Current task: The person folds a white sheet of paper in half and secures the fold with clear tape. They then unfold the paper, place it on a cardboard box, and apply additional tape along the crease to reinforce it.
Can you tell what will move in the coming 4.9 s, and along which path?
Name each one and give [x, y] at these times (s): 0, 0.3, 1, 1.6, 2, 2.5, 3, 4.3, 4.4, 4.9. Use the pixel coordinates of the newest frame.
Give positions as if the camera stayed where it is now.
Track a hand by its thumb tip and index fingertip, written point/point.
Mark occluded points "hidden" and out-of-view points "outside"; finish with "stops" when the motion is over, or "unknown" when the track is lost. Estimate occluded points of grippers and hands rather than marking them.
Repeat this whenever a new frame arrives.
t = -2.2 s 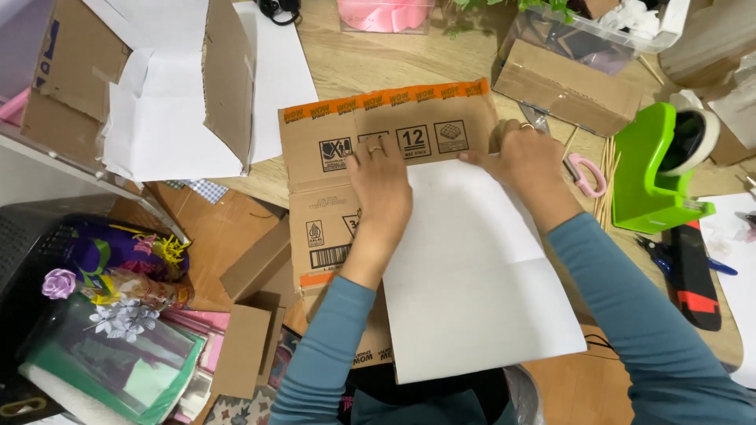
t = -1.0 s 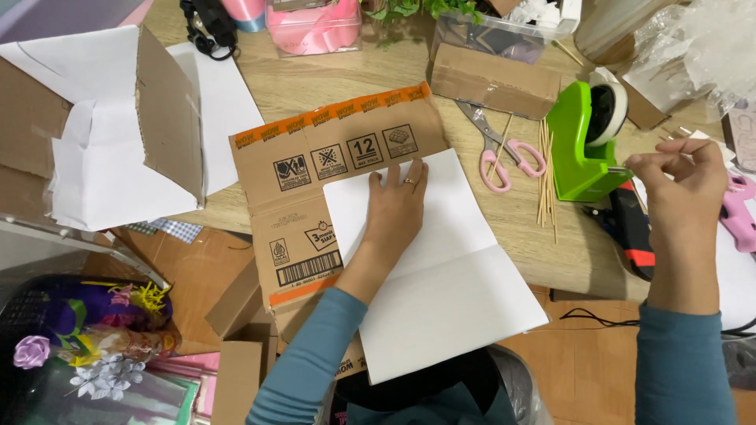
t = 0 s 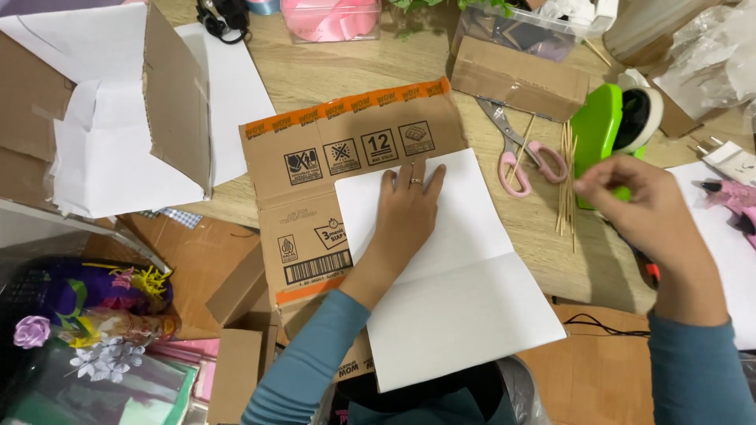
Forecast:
left hand: [428, 194]/[438, 166] [430, 195]/[442, 168] [429, 193]/[441, 169] [428, 194]/[440, 169] [421, 194]/[433, 170] [347, 213]/[344, 186] stops
right hand: [578, 186]/[582, 189] [464, 158]/[468, 151] [441, 153]/[448, 150] [440, 155]/[459, 138] [459, 151]/[479, 138] [457, 150]/[482, 140] [652, 161]/[661, 149] [640, 191]/[664, 193] [640, 190]/[665, 193] [659, 201]/[676, 190]

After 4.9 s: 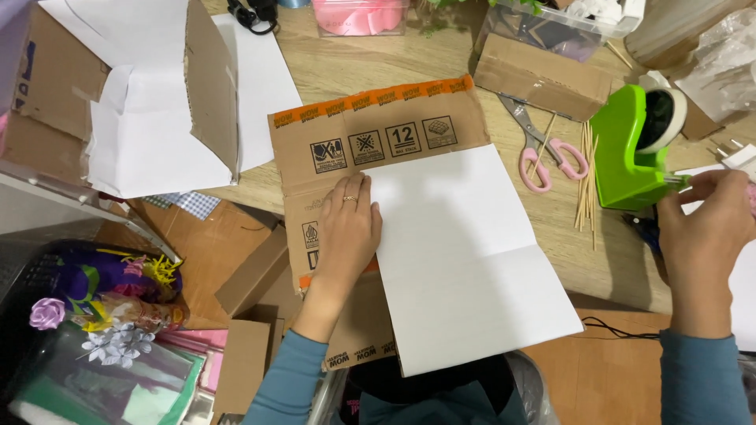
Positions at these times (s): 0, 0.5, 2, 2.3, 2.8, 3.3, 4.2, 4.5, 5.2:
creased white paper sheet: [463, 257] [461, 259] [460, 250] [456, 253] [453, 256] [460, 255] [465, 244] [456, 223] [450, 213]
flattened printed cardboard with orange tape: [343, 174] [343, 174] [343, 174] [343, 174] [343, 174] [343, 174] [356, 175] [346, 189] [346, 190]
left hand: [372, 205]/[367, 178] [372, 204]/[366, 178] [370, 209]/[365, 179] [370, 207]/[365, 178] [369, 206]/[364, 179] [370, 204]/[365, 177] [371, 204]/[372, 176] [367, 247]/[400, 218] [409, 279]/[396, 274]
right hand: [681, 199]/[700, 188] [708, 181]/[709, 183] [371, 167]/[365, 157] [374, 168]/[370, 147] [384, 165]/[392, 141] [446, 197]/[445, 199] [562, 272]/[544, 252] [544, 240]/[532, 227] [542, 243]/[534, 235]

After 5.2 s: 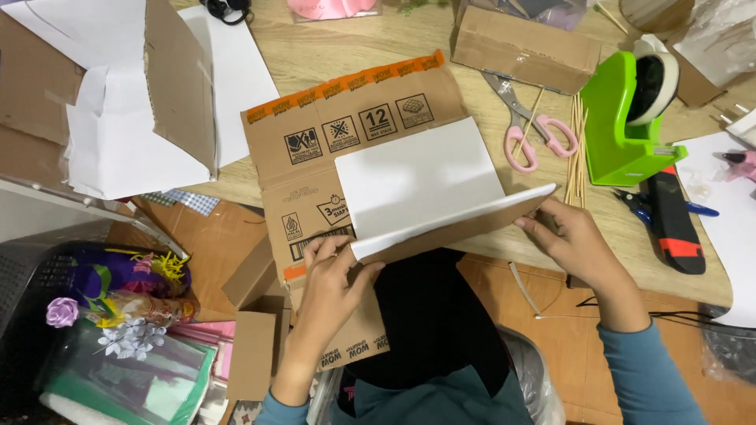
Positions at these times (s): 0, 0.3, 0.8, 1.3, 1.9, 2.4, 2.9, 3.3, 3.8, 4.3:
creased white paper sheet: [425, 198] [431, 206] [441, 218] [444, 223] [443, 225] stops
left hand: [382, 267]/[369, 263] [385, 274]/[383, 263] [377, 272]/[389, 265] [381, 266]/[391, 268] [386, 265]/[390, 273] [378, 262]/[388, 271] [367, 260]/[385, 268] [374, 258]/[385, 267] [377, 263]/[400, 258] [420, 297]/[424, 261]
right hand: [523, 225]/[516, 217] [519, 230]/[514, 222] [593, 226]/[574, 208] [662, 126]/[677, 117] [675, 167]/[700, 167] [662, 193]/[668, 201] [513, 215]/[514, 216] [510, 220]/[515, 220] [499, 225]/[513, 219] [498, 224]/[528, 211]

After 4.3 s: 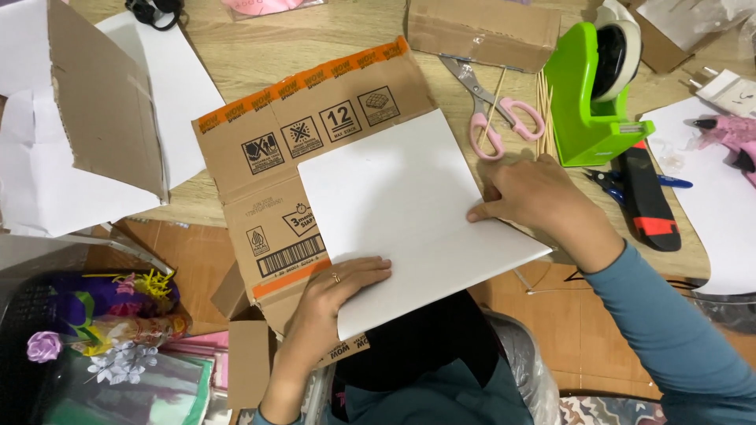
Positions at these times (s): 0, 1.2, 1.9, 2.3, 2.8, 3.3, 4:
creased white paper sheet: [404, 227] [411, 229] [420, 224] [418, 228] [413, 224] [411, 219] [400, 194]
flattened printed cardboard with orange tape: [288, 184] [287, 185] [294, 179] [293, 180] [295, 178] stops
left hand: [389, 311]/[389, 272] [370, 312]/[384, 285] [382, 319]/[391, 282] [373, 303]/[395, 281] [373, 311]/[368, 281] [327, 304]/[351, 281] [342, 280]/[347, 263]
right hand: [470, 218]/[500, 201] [503, 217]/[493, 218] [504, 202]/[495, 215] [493, 211]/[494, 225] [485, 212]/[480, 223] [480, 205]/[518, 218] [524, 170]/[511, 186]

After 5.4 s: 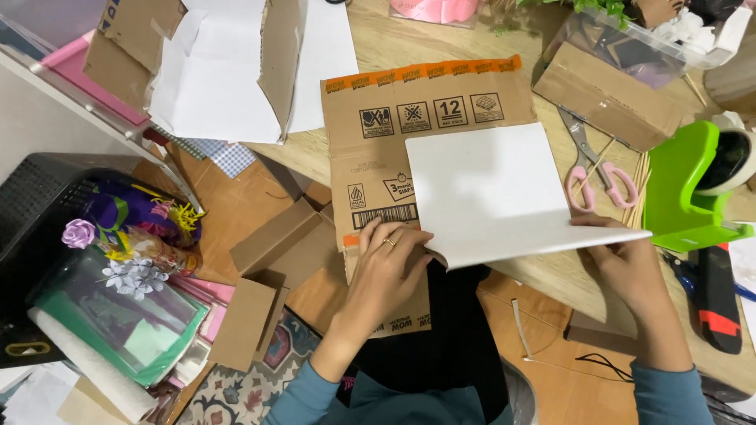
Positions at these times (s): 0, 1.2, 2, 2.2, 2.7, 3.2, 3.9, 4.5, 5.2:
creased white paper sheet: [494, 203] [497, 313] stops
flattened printed cardboard with orange tape: [392, 163] [395, 175] [395, 175] [395, 175] [395, 175] [395, 175] [382, 200] [372, 224] [364, 215]
plain white paper sheet: [326, 68] [326, 68] [320, 54] [320, 56] outside [362, 4] [453, 98] [469, 140] [470, 129]
open cardboard box lined with white paper: [210, 59] [210, 59] [217, 35] [206, 33] [183, 31] [215, 28] [216, 45] stops
left hand: [429, 256]/[428, 239] [275, 149]/[245, 127] [274, 120]/[271, 105] [248, 118]/[250, 101] [223, 132]/[215, 115] [277, 121]/[268, 103] [349, 238]/[354, 223] [340, 273]/[309, 237] [445, 221]/[442, 187]
right hand: [589, 247]/[573, 227] [578, 165]/[558, 149] [341, 62]/[352, 66] [343, 57]/[348, 59] [357, 32]/[363, 38] [419, 18]/[419, 12] [530, 91]/[530, 71] [546, 169]/[528, 153] [561, 186]/[558, 160]

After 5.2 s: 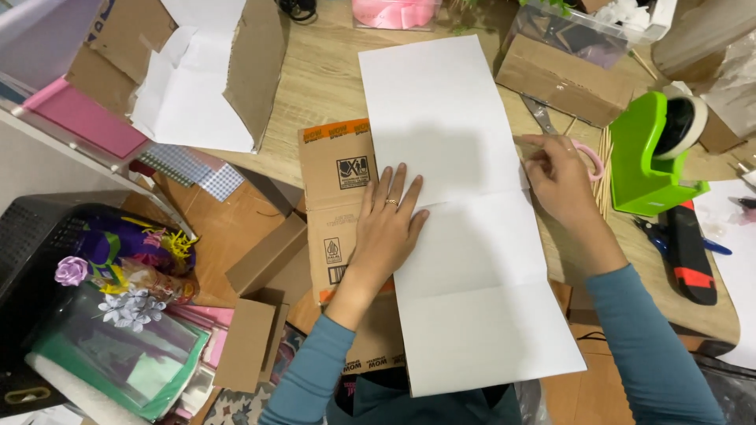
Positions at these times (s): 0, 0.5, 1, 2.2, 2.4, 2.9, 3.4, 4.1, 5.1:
plain white paper sheet: [439, 123] [441, 115] [441, 113] [439, 108] [438, 109] [443, 114] [446, 112] [444, 113] [452, 110]
left hand: [426, 212]/[419, 179] [426, 212]/[420, 179] [429, 226]/[445, 200] [428, 236]/[444, 212] [428, 236]/[444, 211] [428, 235]/[444, 211] [429, 231]/[440, 205] [429, 231]/[438, 204] [467, 189]/[475, 179]
right hand: [531, 167]/[525, 143] [519, 206]/[505, 190] [516, 209]/[503, 192] [493, 188]/[484, 180] [491, 185]/[486, 182] [494, 187]/[492, 192] [496, 192]/[493, 198] [495, 196]/[491, 198] [498, 208]/[480, 188]

